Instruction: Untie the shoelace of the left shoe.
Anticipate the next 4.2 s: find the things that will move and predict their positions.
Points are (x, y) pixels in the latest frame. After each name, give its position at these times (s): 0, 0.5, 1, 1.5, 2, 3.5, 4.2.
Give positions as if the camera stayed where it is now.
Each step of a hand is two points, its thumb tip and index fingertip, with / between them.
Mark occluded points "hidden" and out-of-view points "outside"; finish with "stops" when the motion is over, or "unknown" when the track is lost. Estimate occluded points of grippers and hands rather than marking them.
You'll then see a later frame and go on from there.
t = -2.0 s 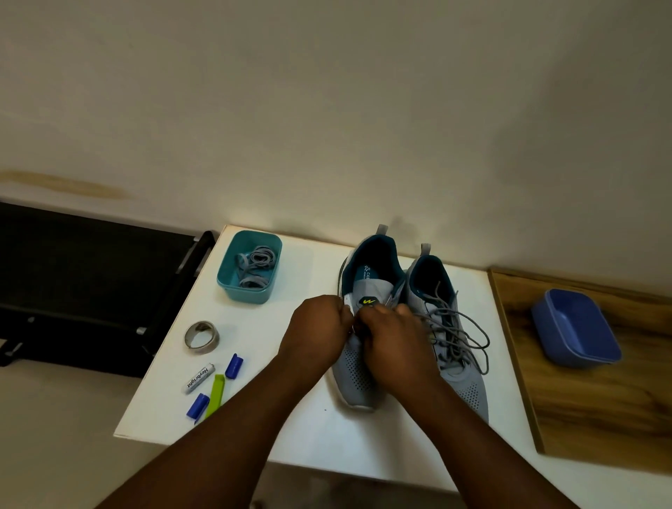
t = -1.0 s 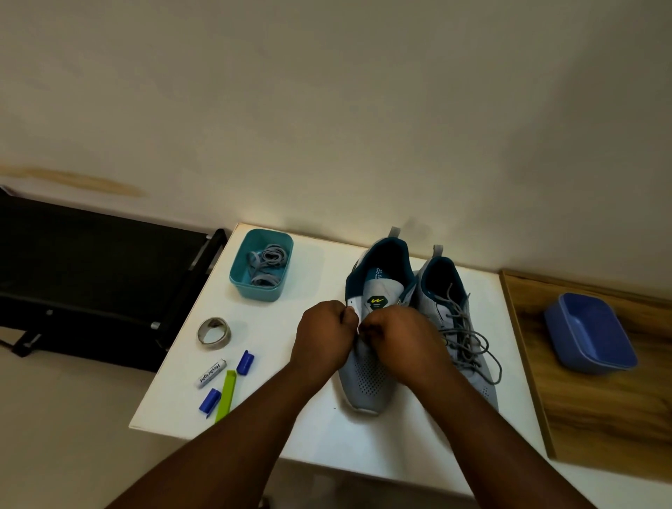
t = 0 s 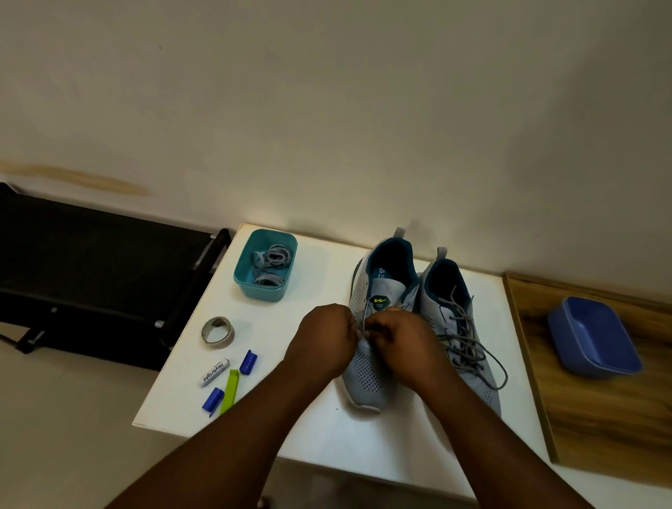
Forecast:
grey shoelace: (363, 329) (369, 321) (395, 308) (391, 296) (373, 315) (394, 332) (385, 326)
left hand: (355, 324)/(350, 328) (364, 303)/(351, 328) (376, 314)/(368, 300) (375, 255)/(381, 276) (343, 276)/(340, 292) (384, 326)/(346, 277) (369, 291)/(355, 315)
right hand: (371, 332)/(360, 329) (377, 321)/(378, 320) (431, 265)/(422, 259) (426, 239)/(413, 204) (405, 303)/(405, 298) (409, 327)/(406, 319) (402, 321)/(403, 328)

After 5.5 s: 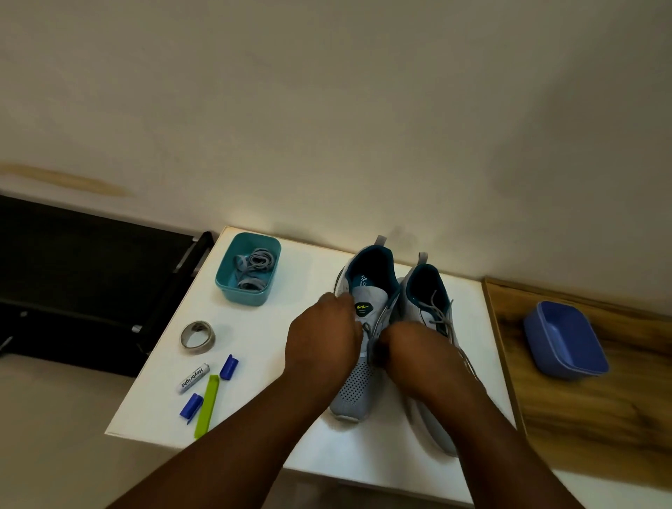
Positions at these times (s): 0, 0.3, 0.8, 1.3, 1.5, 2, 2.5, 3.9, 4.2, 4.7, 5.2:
grey sneaker with teal lining: (362, 329) (362, 329) (364, 330) (359, 323) (356, 328) (360, 327) (364, 335) (362, 326) (360, 324) (349, 316) (373, 347)
grey shoelace: (373, 336) (380, 344) (389, 347) (417, 320) (385, 345) (387, 344) (372, 345) (373, 342) (376, 336) (370, 336) (381, 317)
left hand: (364, 316)/(351, 311) (375, 344)/(362, 344) (368, 318)/(331, 317) (340, 290)/(331, 310) (343, 293)/(331, 313) (336, 299)/(329, 311) (365, 345)/(359, 336) (369, 342)/(362, 329) (366, 321)/(361, 326) (358, 311)/(351, 319) (371, 314)/(375, 305)
right hand: (379, 352)/(380, 352) (387, 350)/(382, 351) (404, 345)/(403, 342) (461, 319)/(464, 323) (400, 331)/(407, 314) (391, 336)/(390, 346) (376, 344)/(370, 346) (377, 340)/(372, 346) (370, 337)/(368, 348) (375, 336)/(369, 347) (384, 321)/(379, 319)

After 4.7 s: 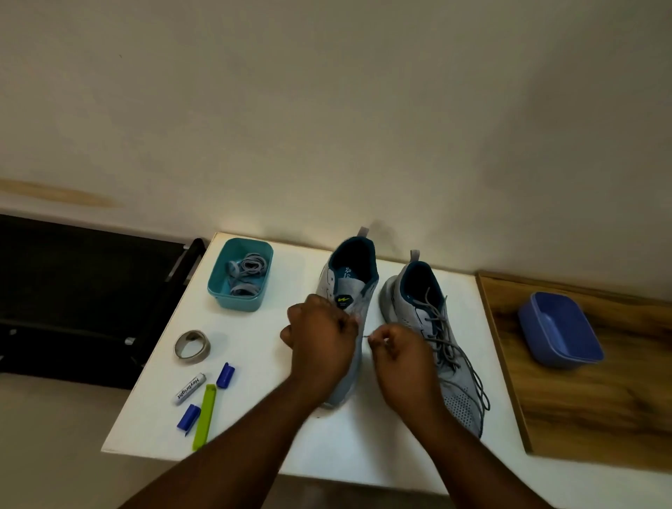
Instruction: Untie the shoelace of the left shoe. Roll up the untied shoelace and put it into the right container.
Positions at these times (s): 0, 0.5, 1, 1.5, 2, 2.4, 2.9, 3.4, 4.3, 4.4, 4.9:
grey shoelace: (366, 337) (376, 318) (511, 186) outside hidden hidden hidden hidden hidden hidden hidden
left hand: (353, 312)/(346, 321) (366, 315)/(369, 306) (484, 120)/(489, 92) unknown
right hand: (371, 337)/(366, 349) (379, 322)/(374, 320) (475, 120)/(482, 128) (515, 164)/(501, 165) unknown

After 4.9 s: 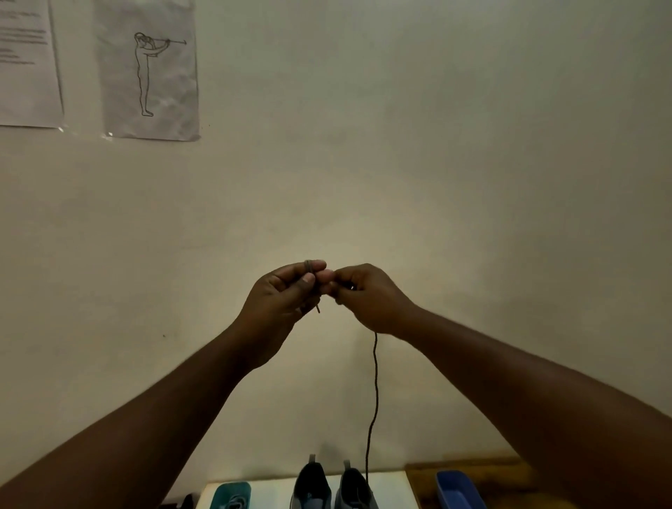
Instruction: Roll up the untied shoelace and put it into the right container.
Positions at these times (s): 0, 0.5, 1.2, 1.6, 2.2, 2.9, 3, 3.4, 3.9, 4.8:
grey shoelace: (341, 289) (330, 300) (327, 306) (305, 291) (309, 298) (307, 305) (300, 301) (319, 325) (307, 319) (322, 341)
left hand: (308, 278)/(321, 265) (320, 316)/(335, 305) (320, 318)/(334, 305) (297, 292)/(307, 276) (301, 302)/(314, 288) (298, 308)/(314, 295) (292, 303)/(306, 290) (313, 330)/(329, 320) (304, 321)/(319, 312) (317, 330)/(335, 335)
right hand: (327, 287)/(317, 296) (327, 274)/(325, 279) (327, 285)/(326, 294) (318, 322)/(324, 334) (317, 300)/(316, 308) (321, 323)/(321, 331) (320, 349)/(319, 358) (323, 292)/(321, 300) (312, 330)/(320, 342) (323, 321)/(317, 319)

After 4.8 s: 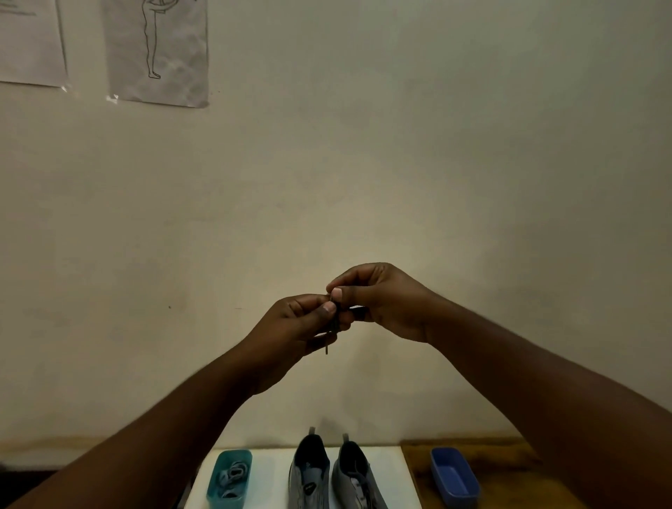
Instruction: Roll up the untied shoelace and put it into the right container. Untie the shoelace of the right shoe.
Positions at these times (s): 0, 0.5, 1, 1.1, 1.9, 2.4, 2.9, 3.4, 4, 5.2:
grey shoelace: (335, 315) (348, 314) (341, 311) (340, 312) (337, 312) (351, 260) (377, 310) (392, 348) (449, 439) (446, 464)
left hand: (330, 304)/(348, 310) (343, 306)/(354, 309) (327, 304)/(345, 304) (324, 303)/(343, 307) (328, 298)/(343, 305) (365, 313)/(332, 237) (384, 336)/(362, 295) (409, 381)/(376, 340) (422, 465)/(399, 412) (380, 487)/(361, 443)
right hand: (336, 295)/(330, 293) (347, 298)/(339, 294) (345, 304)/(337, 277) (343, 306)/(336, 278) (342, 296)/(333, 291) (363, 245)/(359, 235) (387, 297)/(382, 289) (395, 340)/(391, 335) (451, 431)/(449, 433) (449, 459)/(453, 464)

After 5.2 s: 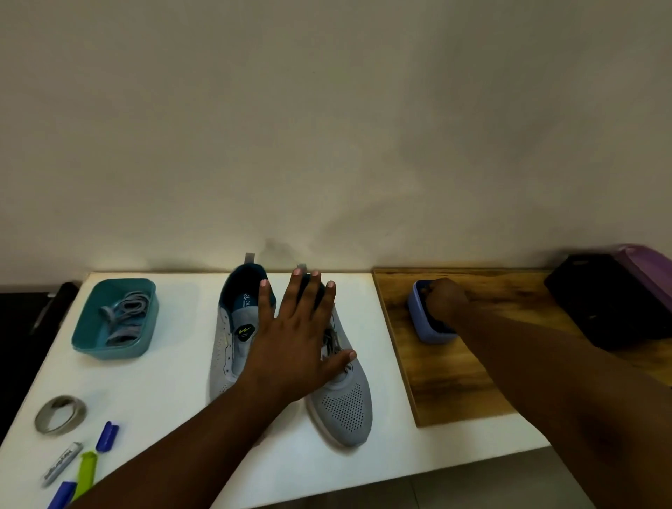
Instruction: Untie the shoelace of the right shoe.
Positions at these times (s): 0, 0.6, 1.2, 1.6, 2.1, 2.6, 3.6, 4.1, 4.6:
grey sneaker with teal lining: (331, 362) (319, 362) (308, 367) (308, 365) (308, 365) (312, 364) (309, 368) stops
grey shoelace: (330, 341) (330, 341) (330, 341) (330, 341) (312, 343) (318, 338) (312, 344) (311, 344) (305, 345)
left hand: (351, 345)/(325, 283) (286, 415)/(256, 340) (292, 408)/(243, 348) (294, 411)/(230, 369) (295, 345)/(300, 323) (308, 342)/(303, 320) (303, 335)/(311, 317) (236, 278)/(252, 288) (281, 320)/(265, 307)
right hand: (433, 293)/(434, 297) (318, 359)/(339, 348) (324, 342)/(337, 329) (332, 326)/(331, 309) (327, 328)/(322, 324) (343, 286)/(337, 283) (316, 319)/(314, 322) (371, 304)/(391, 319) (315, 327)/(315, 315)

